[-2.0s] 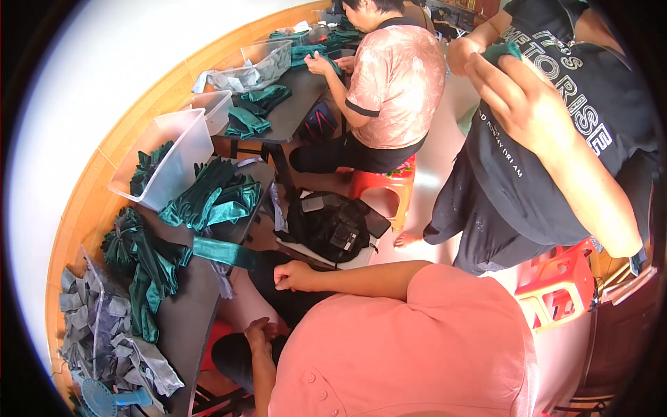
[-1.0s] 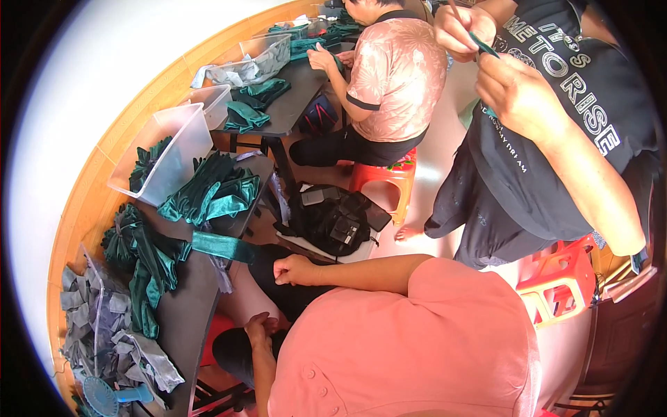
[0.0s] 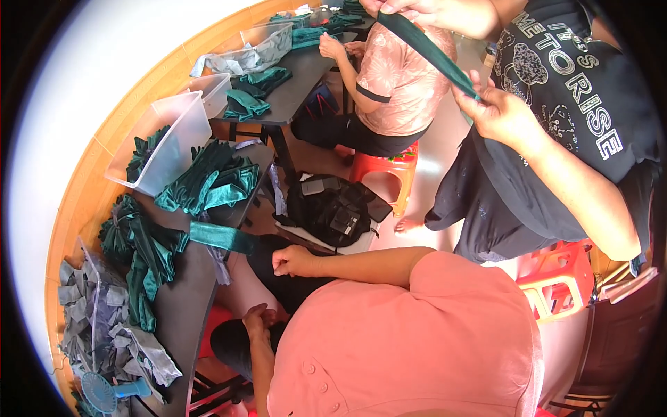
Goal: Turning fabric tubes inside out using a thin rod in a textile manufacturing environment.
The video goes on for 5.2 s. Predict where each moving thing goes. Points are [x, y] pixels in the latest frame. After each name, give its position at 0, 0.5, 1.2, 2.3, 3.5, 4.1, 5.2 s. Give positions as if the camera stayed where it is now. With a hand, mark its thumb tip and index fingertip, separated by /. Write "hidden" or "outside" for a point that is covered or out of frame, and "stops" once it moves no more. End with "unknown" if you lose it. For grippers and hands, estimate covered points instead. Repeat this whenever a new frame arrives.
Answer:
green velvet fabric tube: [429, 52] [429, 52] [429, 52] [429, 52] [211, 252] [216, 246] hidden
thin wooden rod: [471, 2] [471, 2] [471, 2] [471, 2] hidden [289, 181] hidden
left hand: [263, 307]/[265, 305] [263, 307]/[264, 305] [263, 308]/[265, 305] [259, 294]/[258, 290] [187, 285]/[182, 277] [182, 287]/[181, 285] [255, 296]/[257, 284]
right hand: [276, 275]/[279, 270] [276, 276]/[278, 271] [276, 276]/[278, 271] [283, 266]/[283, 265] [241, 240]/[241, 230] [224, 214]/[226, 208] [230, 238]/[237, 224]

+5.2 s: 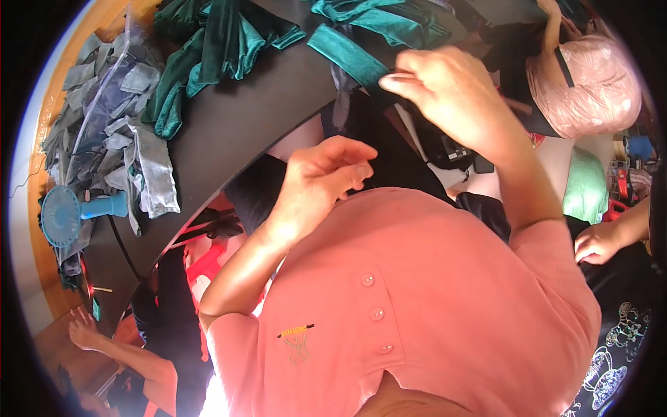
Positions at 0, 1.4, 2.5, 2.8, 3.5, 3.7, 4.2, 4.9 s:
green velvet fabric tube: [352, 60] [374, 112] [398, 104] [399, 112] [414, 121] [419, 147] [418, 128] [237, 50]
left hand: [359, 164]/[368, 151] [363, 107]/[372, 90] [390, 107]/[392, 89] [378, 106]/[385, 88] [417, 129]/[416, 113] [426, 150]/[427, 145] [403, 131]/[410, 158] [172, 29]/[213, 20]
right hand: [387, 78]/[402, 69] [388, 136]/[391, 133] [415, 110]/[418, 83] [420, 114]/[423, 84] [422, 83]/[424, 77] [414, 64]/[420, 71] [418, 76]/[427, 85] [357, 137]/[367, 142]

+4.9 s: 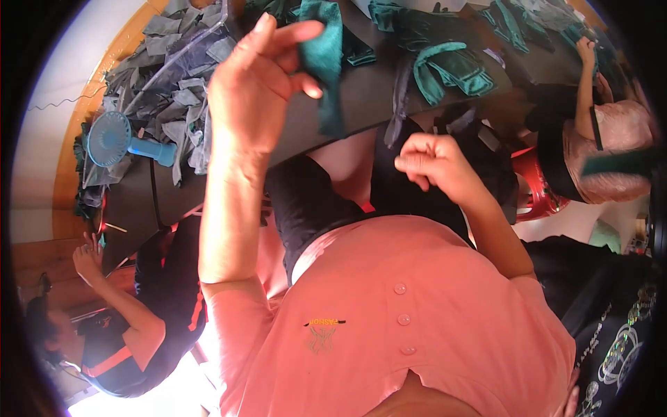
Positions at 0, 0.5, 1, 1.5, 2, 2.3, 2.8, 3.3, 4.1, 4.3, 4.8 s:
green velvet fabric tube: [325, 60] [306, 23] [306, 47] stops
green velvet fabric tube: [427, 65] [427, 65] [419, 50] [436, 117] [467, 130] [469, 130] [452, 96] [407, 151] [382, 212] [394, 215] [379, 219]
thin wooden rod: hidden hidden [476, 148] [486, 127] [501, 126] [514, 89] [509, 111] [472, 192] [436, 228] [438, 247] [431, 231]
left hand: [277, 25]/[309, 29] [315, 22]/[312, 10] [410, 62]/[401, 59] [429, 124]/[434, 117] [445, 155]/[444, 159] [451, 151]/[448, 166] [409, 142]/[411, 143] [397, 114]/[428, 171] [395, 168]/[407, 188] [384, 165]/[391, 168] [393, 180]/[401, 208]
right hand: [399, 161]/[406, 167] [399, 170]/[406, 184] [452, 137]/[448, 142] [469, 104]/[456, 95] [491, 76]/[491, 84] [480, 80]/[480, 83] [462, 91]/[460, 82] [426, 164]/[431, 153] [405, 223]/[407, 224] [404, 235]/[409, 234] [405, 224]/[408, 223]

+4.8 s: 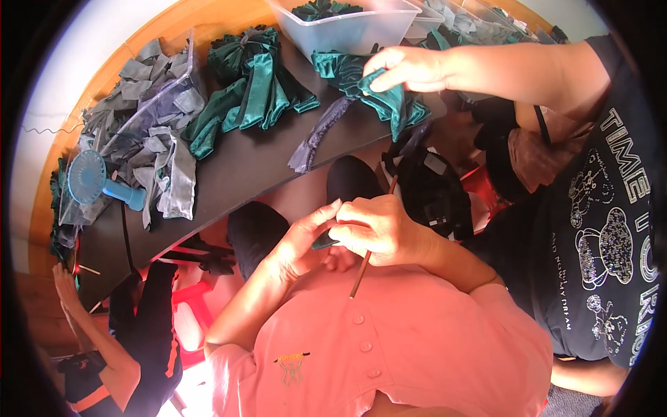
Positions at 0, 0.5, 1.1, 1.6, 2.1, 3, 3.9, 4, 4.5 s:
green velvet fabric tube: [326, 238] [252, 134] [299, 139] [296, 139] [295, 138] [297, 149] [294, 136] [310, 139] [306, 144]
thin wooden rod: [373, 240] [370, 185] [345, 195] [326, 193] [325, 197] [322, 199] [327, 162] [328, 165] hidden
left hand: [335, 203]/[347, 229] [272, 161]/[270, 155] [283, 163]/[283, 156] [273, 157]/[273, 154] [274, 152]/[271, 150] [268, 147]/[268, 146] [285, 154]/[288, 145] [311, 169]/[313, 158] [289, 149]/[301, 137]
right hand: [350, 238]/[350, 235] [334, 196]/[334, 196] [336, 184]/[335, 200] [321, 193]/[323, 208] [314, 192]/[317, 205] [309, 187]/[309, 203] [327, 175]/[328, 183] [335, 162]/[332, 174] [338, 175]/[337, 177]

